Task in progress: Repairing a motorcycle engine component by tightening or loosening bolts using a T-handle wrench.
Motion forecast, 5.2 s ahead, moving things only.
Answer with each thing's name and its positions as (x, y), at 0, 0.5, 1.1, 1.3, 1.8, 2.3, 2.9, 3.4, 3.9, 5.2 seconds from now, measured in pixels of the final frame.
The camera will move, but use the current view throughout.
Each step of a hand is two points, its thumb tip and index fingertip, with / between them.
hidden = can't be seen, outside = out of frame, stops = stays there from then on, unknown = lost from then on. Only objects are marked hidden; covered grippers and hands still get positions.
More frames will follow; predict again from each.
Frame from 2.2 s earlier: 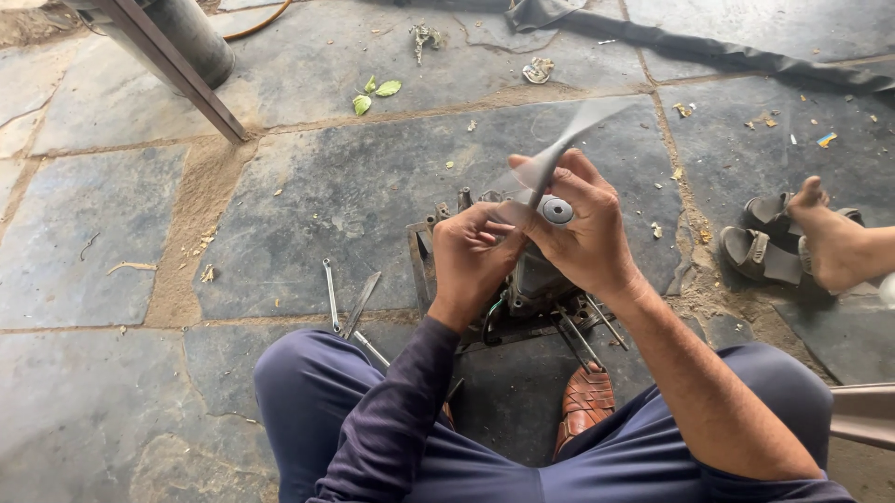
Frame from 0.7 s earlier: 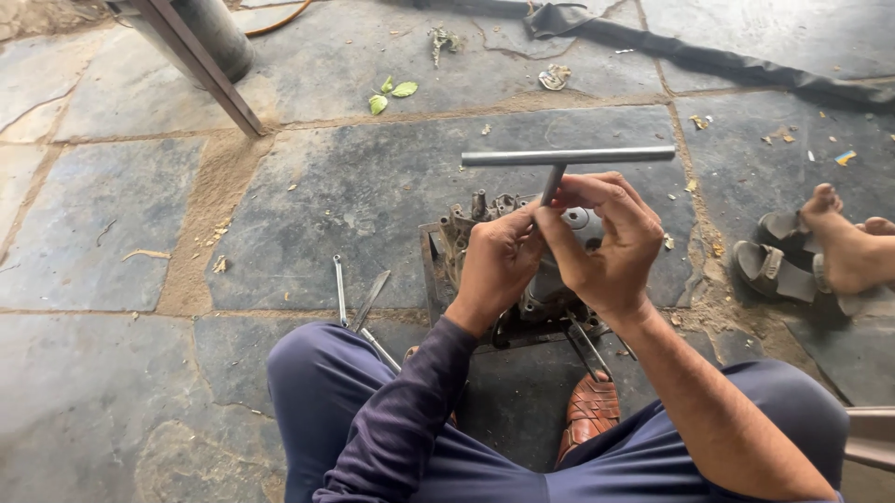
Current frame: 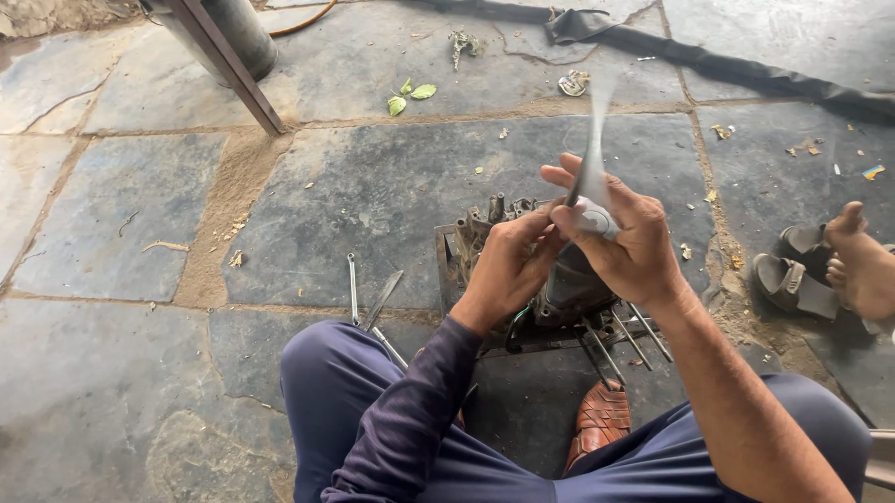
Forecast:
steel T-handle wrench: (582, 189) (626, 181) (570, 211) (560, 230) (598, 209) (589, 188) (542, 141) (617, 217) (572, 216) (542, 198)
left hand: (567, 231)/(575, 194) (575, 236)/(582, 201) (547, 191)/(555, 146) (529, 175)/(550, 133) (551, 236)/(570, 188) (546, 229)/(573, 173) (509, 173)/(556, 147) (593, 314)/(582, 232) (531, 219)/(553, 171) (531, 175)/(544, 138)
right hand: (560, 216)/(563, 162) (571, 200)/(586, 174) (584, 237)/(568, 179) (582, 235)/(559, 182) (667, 135)/(639, 131) (620, 166)/(587, 146) (588, 230)/(555, 193) (656, 173)/(610, 155) (633, 172)/(570, 156) (535, 270)/(570, 208)

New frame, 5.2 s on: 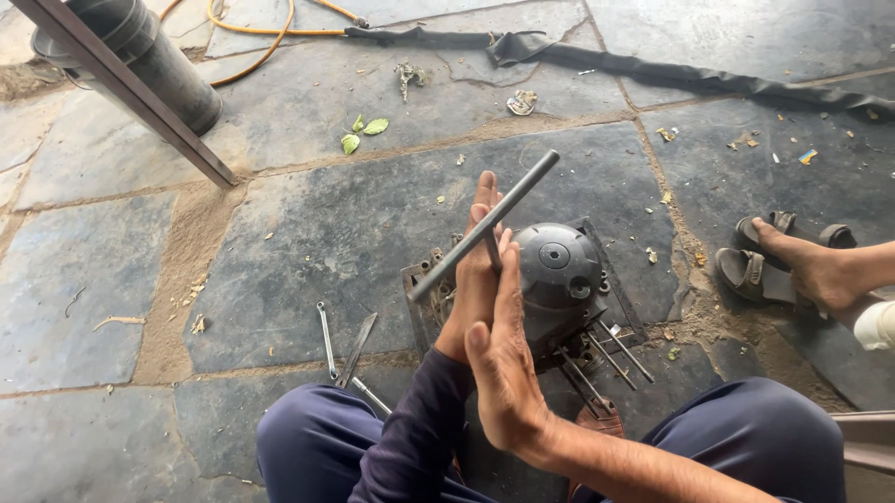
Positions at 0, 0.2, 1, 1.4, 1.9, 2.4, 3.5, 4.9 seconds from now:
steel T-handle wrench: (491, 240) (490, 225) (546, 234) (526, 198) (533, 220) (527, 247) (539, 242) (849, 194)
left hand: (476, 219)/(486, 174) (479, 223)/(502, 177) (559, 306)/(509, 233) (523, 292)/(503, 219) (518, 259)/(523, 216) (528, 273)/(529, 226) (539, 272)/(545, 233) (498, 297)/(498, 291)
right hand: (490, 324)/(520, 246) (514, 286)/(518, 217) (581, 186)/(541, 176) (562, 205)/(518, 176) (579, 229)/(522, 205) (533, 196)/(505, 199) (552, 202)/(528, 202) (795, 201)/(784, 168)

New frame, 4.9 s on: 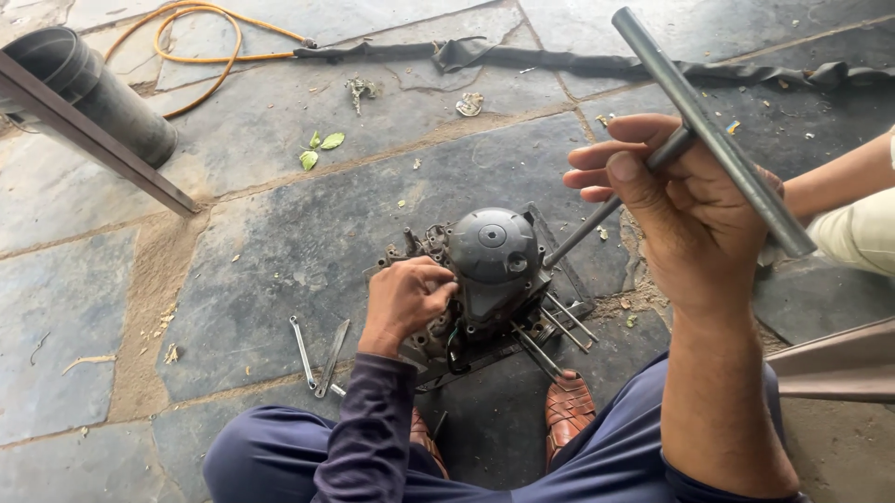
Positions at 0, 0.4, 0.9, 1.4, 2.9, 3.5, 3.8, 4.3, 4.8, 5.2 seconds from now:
steel T-handle wrench: (664, 154) (668, 152) (675, 160) (681, 152) (579, 174) (575, 168) (573, 162) (536, 207) (532, 201) (545, 210)
left hand: (451, 285)/(451, 280) (502, 272)/(500, 262) (516, 285)/(516, 273) (515, 292)/(517, 282) (515, 292)/(518, 269) (505, 301)/(516, 258) (507, 301)/(518, 259) (529, 274)/(516, 256) (534, 276)/(516, 253) (519, 267)/(525, 257)
right hand: (629, 163)/(620, 139) (626, 168)/(615, 142) (634, 169)/(630, 135) (639, 166)/(631, 137) (551, 189)/(542, 160) (548, 176)/(540, 150) (547, 172)/(537, 147) (515, 204)/(512, 185) (504, 216)/(522, 199) (520, 230)/(517, 218)

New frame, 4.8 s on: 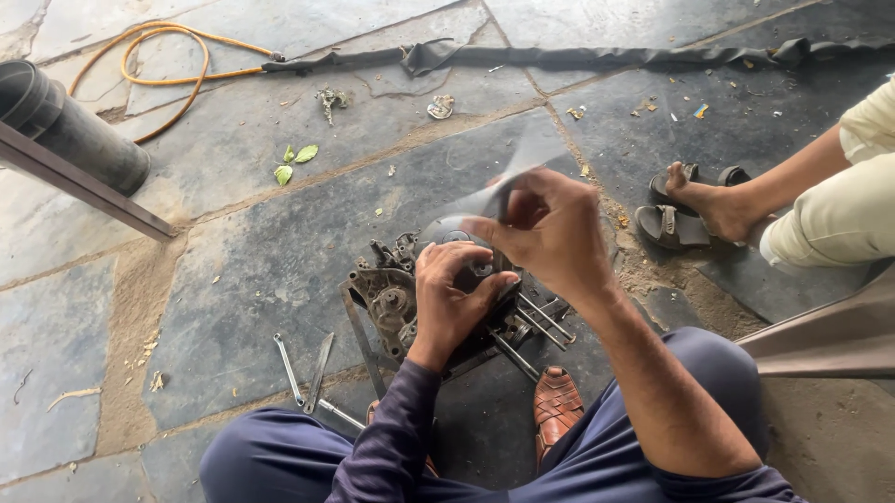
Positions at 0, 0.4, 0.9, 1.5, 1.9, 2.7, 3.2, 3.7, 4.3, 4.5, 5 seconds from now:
steel T-handle wrench: (501, 203) (514, 211) (506, 201) (509, 210) (506, 221) (532, 226) (518, 247) (500, 233) (542, 204) (535, 226) (522, 233)
left hand: (509, 276)/(490, 255) (494, 268)/(499, 258) (507, 275)/(500, 256) (518, 281)/(500, 256) (515, 276)/(499, 265) (510, 280)/(515, 271) (522, 281)/(523, 255) (528, 265)/(507, 259) (524, 260)/(527, 239) (528, 267)/(514, 251) (521, 264)/(515, 258)
right hand: (472, 220)/(489, 202) (488, 232)/(485, 221) (482, 222)/(500, 216) (495, 230)/(484, 217) (510, 227)/(485, 179) (487, 241)/(543, 212) (520, 196)/(498, 234) (495, 246)/(505, 232) (516, 227)/(506, 190) (503, 249)/(506, 225) (503, 259)/(499, 234)

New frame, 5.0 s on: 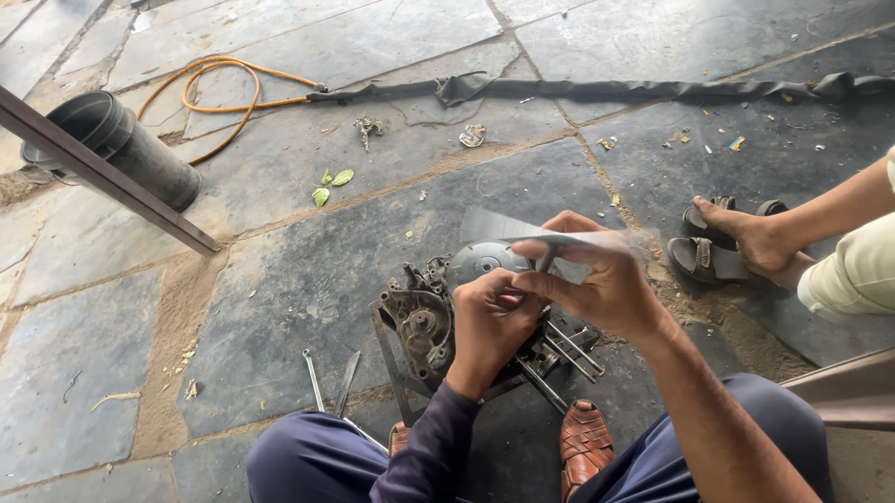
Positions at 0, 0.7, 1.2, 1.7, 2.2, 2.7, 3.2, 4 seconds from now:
steel T-handle wrench: (545, 257) (554, 251) (545, 260) (549, 259) (543, 249) (556, 256) (575, 256) (477, 263)
left hand: (544, 288)/(538, 281) (548, 288)/(536, 273) (538, 286)/(537, 273) (547, 288)/(543, 278) (542, 284)/(544, 268) (561, 292)/(553, 261) (549, 291)/(545, 277) (524, 276)/(527, 261)
right hand: (526, 282)/(523, 257) (529, 281)/(532, 252) (523, 280)/(525, 251) (522, 279)/(525, 245) (527, 275)/(523, 245) (533, 264)/(527, 231) (538, 301)/(525, 249) (544, 312)/(542, 296)

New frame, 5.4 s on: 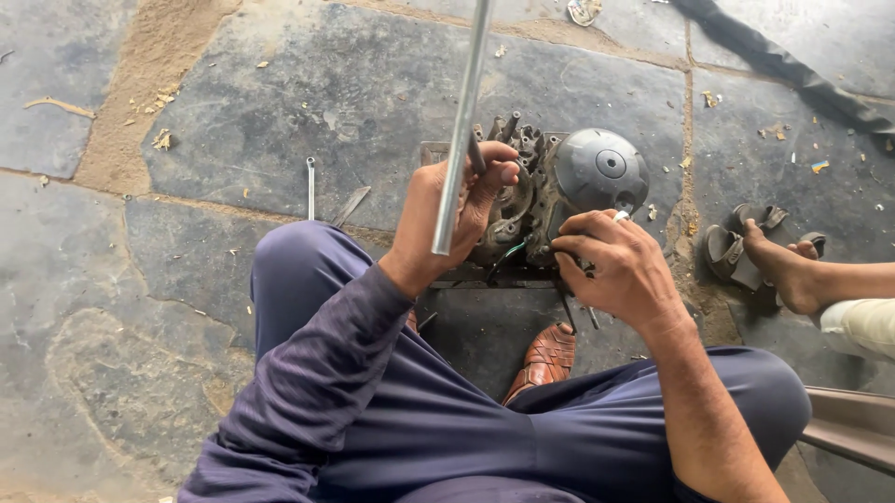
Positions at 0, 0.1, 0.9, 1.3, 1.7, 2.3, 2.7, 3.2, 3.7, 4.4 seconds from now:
steel T-handle wrench: (474, 151) (476, 153) (447, 160) (448, 164) (451, 171) (452, 172) (433, 158) (726, 85) (764, 74) (778, 74)
left hand: (511, 172)/(511, 154) (515, 178)/(517, 161) (513, 183)/(516, 162) (524, 183)/(525, 161) (521, 187)/(524, 166) (520, 186)/(524, 168) (538, 168)/(543, 150) (756, 125)/(743, 104) (779, 135)/(777, 108) (773, 137)/(777, 107)
right hand: (560, 254)/(559, 244) (565, 250)/(563, 237) (663, 184)/(669, 175) (671, 186)/(674, 180) (667, 183)/(672, 179) (663, 188)/(661, 180) (680, 188)/(690, 157) (687, 164)/(725, 125) (705, 154)/(723, 124) (704, 150)/(710, 124)

